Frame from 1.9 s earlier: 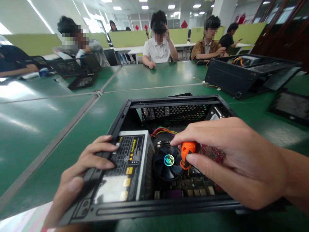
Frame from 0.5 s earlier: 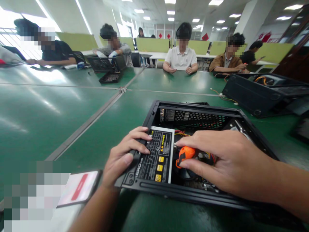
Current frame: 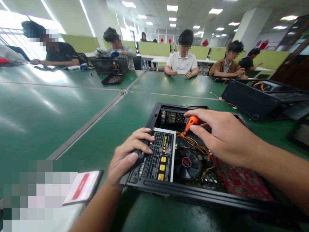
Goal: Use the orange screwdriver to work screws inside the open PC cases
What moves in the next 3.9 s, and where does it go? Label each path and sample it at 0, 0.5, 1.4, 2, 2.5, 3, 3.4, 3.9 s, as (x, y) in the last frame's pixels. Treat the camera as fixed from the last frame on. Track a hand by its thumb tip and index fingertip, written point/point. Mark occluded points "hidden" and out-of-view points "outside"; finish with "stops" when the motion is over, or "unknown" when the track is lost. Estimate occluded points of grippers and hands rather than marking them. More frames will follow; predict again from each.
orange and black screwdriver: (191, 124) (188, 129) (187, 130) hidden (277, 212) (173, 146) (181, 185) outside
open PC case with black fan and black-labelled power supply: (200, 158) (195, 157) (200, 160) (290, 231) (237, 190) (119, 134) outside hidden
open PC case with turquoise fan: hidden hidden hidden hidden (298, 175) (298, 175) (298, 175) (202, 142)
left hand: (139, 157)/(150, 156) (139, 157)/(151, 156) (139, 157)/(151, 156) (213, 166)/(194, 156) (195, 162)/(189, 152) (145, 130)/(141, 131) (52, 93)/(53, 95) (242, 167)/(219, 141)
right hand: (194, 125)/(184, 117) (191, 131)/(183, 121) (184, 136)/(182, 130) unknown

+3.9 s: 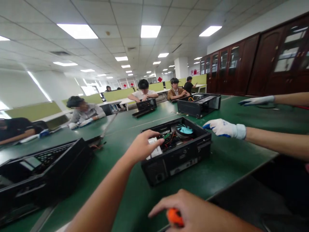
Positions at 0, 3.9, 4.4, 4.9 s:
orange and black screwdriver: (175, 218) hidden hidden (165, 144)
open PC case with turquoise fan: (178, 148) hidden (183, 174) (191, 165)

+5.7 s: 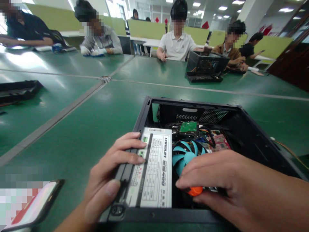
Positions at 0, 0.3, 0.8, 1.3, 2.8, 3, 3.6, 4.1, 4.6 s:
orange and black screwdriver: (195, 190) (206, 107) (181, 127) hidden (104, 150) (57, 141) (175, 180) (187, 177) (173, 157)
open PC case with turquoise fan: (198, 162) (207, 161) (209, 164) hidden outside outside hidden hidden hidden
left hand: (122, 181)/(142, 165) (120, 181)/(142, 165) (119, 178)/(141, 164) (144, 181)/(145, 167) (60, 120)/(59, 117) outside/(0, 106) (151, 143)/(153, 135) (181, 189)/(179, 153) (169, 161)/(171, 158)
right hand: (195, 193)/(185, 199) (212, 111)/(197, 101) (175, 135)/(179, 134) unknown

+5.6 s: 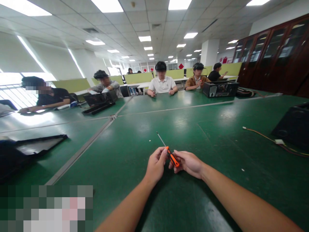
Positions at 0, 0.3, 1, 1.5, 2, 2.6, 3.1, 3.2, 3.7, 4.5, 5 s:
orange and black screwdriver: (171, 155) (172, 156) (173, 150) (203, 177) outside (233, 196) outside outside (287, 133) (266, 124) (269, 123)
open PC case with blue motherboard and orange cables: (294, 128) (294, 128) (294, 128) (294, 128) (224, 139) (215, 141) (226, 168) (224, 169) (209, 155) (210, 159) (211, 158)
CPU cooler with silver heatsink and black fan: hidden hidden hidden hidden hidden (199, 138) (199, 138) (199, 138) (199, 138) (196, 149) (203, 166)
left hand: (167, 149)/(170, 151) (168, 150)/(170, 151) (167, 150)/(169, 158) (169, 151)/(171, 145) (206, 109)/(202, 112) (180, 118)/(175, 127) (201, 163)/(204, 153) (179, 136)/(179, 143) (208, 159)/(198, 172) (200, 151)/(188, 153) (194, 179)/(208, 163)
right hand: (174, 150)/(169, 160) (173, 152)/(169, 161) (172, 156)/(172, 147) (194, 189)/(189, 167) outside (216, 189)/(224, 189) outside outside (270, 134)/(273, 145) (255, 132)/(266, 136) (256, 131)/(264, 135)

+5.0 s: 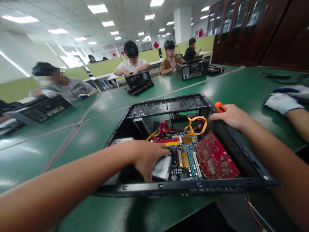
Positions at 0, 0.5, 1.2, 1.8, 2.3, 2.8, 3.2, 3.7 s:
orange and black screwdriver: (220, 108) (220, 108) (220, 108) (177, 160) (172, 155) (173, 135) (155, 131) (162, 151)
open PC case with blue motherboard and orange cables: (181, 147) (182, 147) (182, 148) (169, 150) (169, 150) (169, 150) (169, 150) (163, 150)
CPU cooler with silver heatsink and black fan: (162, 166) (164, 153) (165, 155) (154, 139) (150, 130) (148, 126) (140, 133) (154, 155)
left hand: (153, 182)/(172, 157) (160, 162)/(167, 148) (162, 164)/(167, 150) (148, 150)/(158, 131) (147, 140)/(157, 118) (142, 143)/(143, 117) (142, 151)/(143, 122) (101, 196)/(97, 183)
right hand: (211, 118)/(217, 119) (211, 117)/(216, 120) (211, 118)/(218, 120) (184, 171)/(185, 156) (175, 159)/(177, 149) (186, 137)/(183, 136) (148, 148)/(155, 126) (162, 164)/(167, 147)

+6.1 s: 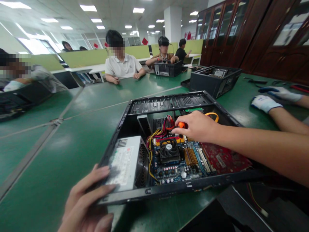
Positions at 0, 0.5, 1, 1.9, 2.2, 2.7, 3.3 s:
orange and black screwdriver: (182, 126) (182, 133) (180, 140) (152, 146) (153, 147) (149, 131) (153, 137)
right hand: (174, 131)/(176, 128) (179, 137)/(177, 137) (175, 147)/(176, 142) (154, 151)/(145, 149) (152, 153)/(148, 149) (150, 140)/(145, 134) (152, 142)/(149, 136)

